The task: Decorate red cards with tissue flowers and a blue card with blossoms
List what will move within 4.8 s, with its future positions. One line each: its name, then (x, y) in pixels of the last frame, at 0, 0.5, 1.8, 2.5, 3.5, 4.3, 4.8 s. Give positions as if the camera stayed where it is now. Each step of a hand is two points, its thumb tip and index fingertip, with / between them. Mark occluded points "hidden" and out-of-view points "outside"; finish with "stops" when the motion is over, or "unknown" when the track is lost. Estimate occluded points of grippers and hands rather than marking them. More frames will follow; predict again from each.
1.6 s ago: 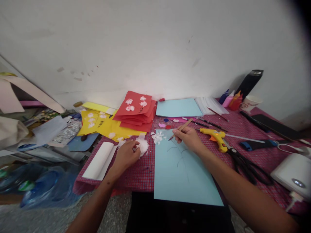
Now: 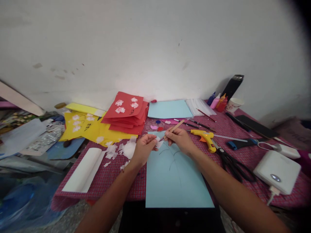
small white tissue piece: (158, 143) (159, 142) (160, 145) (160, 145) (161, 145) (146, 136) hidden
left hand: (158, 140)/(156, 138) (158, 145)/(157, 137) (162, 143)/(159, 139) (163, 144)/(160, 140) (163, 145)/(161, 141) (146, 133)/(149, 132) (126, 148)/(128, 148)

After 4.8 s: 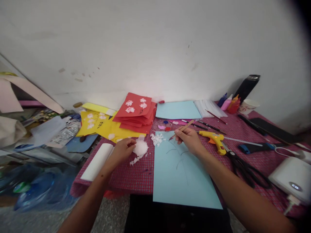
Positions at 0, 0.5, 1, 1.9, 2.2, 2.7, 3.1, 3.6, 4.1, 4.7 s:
small white tissue piece: hidden hidden hidden (136, 141) (136, 141) (151, 138) (163, 135) (165, 137) (165, 137) (166, 139)
left hand: (135, 145)/(137, 145) (136, 146)/(137, 145) (137, 145)/(138, 146) (136, 144)/(136, 146) (136, 143)/(136, 145) (149, 135)/(147, 137) (161, 133)/(159, 135) (162, 134)/(161, 136) (165, 138)/(162, 134) (166, 139)/(164, 135)

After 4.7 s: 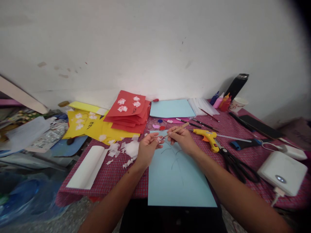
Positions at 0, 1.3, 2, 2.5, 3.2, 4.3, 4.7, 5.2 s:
small white tissue piece: (161, 139) (162, 140) (163, 140) (163, 142) (163, 142) (152, 135) hidden hidden
left hand: (161, 139)/(159, 134) (162, 139)/(159, 135) (162, 140)/(160, 136) (163, 140)/(161, 137) (165, 141)/(163, 138) (150, 134)/(154, 128) (122, 143)/(123, 141) (123, 147)/(124, 148)
right hand: (168, 132)/(168, 134) (167, 136)/(167, 136) (166, 135)/(166, 138) (166, 135)/(167, 136) (165, 134)/(167, 140) (174, 126)/(175, 131) (172, 128)/(173, 132) (171, 129)/(172, 133)

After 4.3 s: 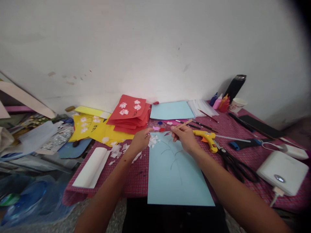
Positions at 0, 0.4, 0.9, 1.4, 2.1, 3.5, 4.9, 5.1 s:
wooden-handled pointed tool: (178, 127) (177, 128) (176, 129) (175, 130) (176, 129) (173, 133) stops
small white tissue piece: hidden hidden hidden hidden (124, 147) (155, 142) (159, 142) (159, 142)
left hand: (149, 135)/(154, 130) (123, 145)/(125, 142) (124, 148)/(126, 150) (127, 144)/(131, 143) (124, 146)/(125, 148) (157, 141)/(154, 141) (158, 144)/(155, 139) (158, 144)/(155, 139)
right hand: (172, 127)/(173, 132) (170, 129)/(171, 133) (169, 130)/(171, 134) (168, 130)/(170, 134) (168, 130)/(169, 135) (165, 134)/(167, 141) (162, 136)/(164, 142) (162, 139)/(163, 140)

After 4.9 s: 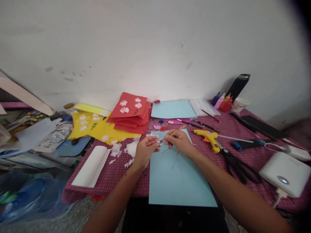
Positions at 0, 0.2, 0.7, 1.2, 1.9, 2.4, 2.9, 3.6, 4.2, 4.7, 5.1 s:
wooden-handled pointed tool: (174, 134) (174, 134) (172, 135) (173, 134) (172, 134) (174, 132) (178, 129) (176, 130) (178, 130) (178, 132) (177, 132)
small white tissue piece: (160, 141) (161, 141) (161, 143) (161, 144) (161, 144) (160, 143) (149, 136) hidden hidden hidden hidden
small white tissue piece: hidden hidden hidden hidden hidden hidden hidden (138, 136) (139, 129) (159, 136) (160, 138)
left hand: (160, 143)/(157, 138) (160, 143)/(157, 138) (161, 144)/(158, 140) (162, 145)/(159, 141) (162, 145)/(160, 141) (160, 143)/(157, 140) (147, 135)/(150, 131) (136, 138)/(134, 139) (142, 130)/(138, 132) (162, 137)/(160, 134) (161, 140)/(161, 135)
right hand: (165, 136)/(166, 141) (165, 138)/(165, 140) (164, 140)/(164, 142) (164, 138)/(165, 143) (163, 139)/(165, 142) (168, 132)/(168, 137) (171, 129)/(171, 134) (170, 131)/(170, 135) (171, 131)/(170, 133) (170, 133)/(169, 133) (169, 133)/(168, 134)

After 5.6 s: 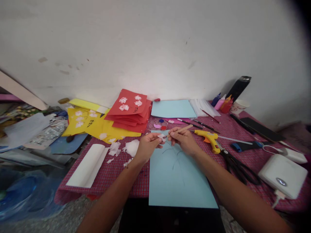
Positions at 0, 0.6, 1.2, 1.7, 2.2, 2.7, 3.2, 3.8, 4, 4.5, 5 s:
wooden-handled pointed tool: (178, 131) (177, 133) (177, 132) (177, 132) (177, 132) (176, 132) (177, 131) (183, 127) (183, 127) stops
small white tissue piece: (162, 137) (164, 140) (166, 140) (166, 141) (166, 141) (166, 142) (167, 142) (156, 135) hidden hidden hidden
left hand: (163, 139)/(162, 136) (165, 139)/(165, 138) (165, 140)/(166, 139) (166, 141)/(168, 142) (166, 142)/(166, 138) (166, 141)/(167, 140) (166, 142)/(167, 140) (155, 134)/(157, 133) (145, 132)/(148, 131) (130, 150)/(133, 148) (133, 151)/(137, 146)
right hand: (171, 133)/(170, 134) (170, 133)/(170, 139) (170, 134)/(170, 137) (168, 135)/(170, 140) (169, 136)/(168, 136) (168, 135)/(170, 141) (169, 133)/(170, 139) (177, 126)/(176, 132) (177, 126)/(175, 133) (174, 128)/(175, 134) (174, 128)/(175, 135)

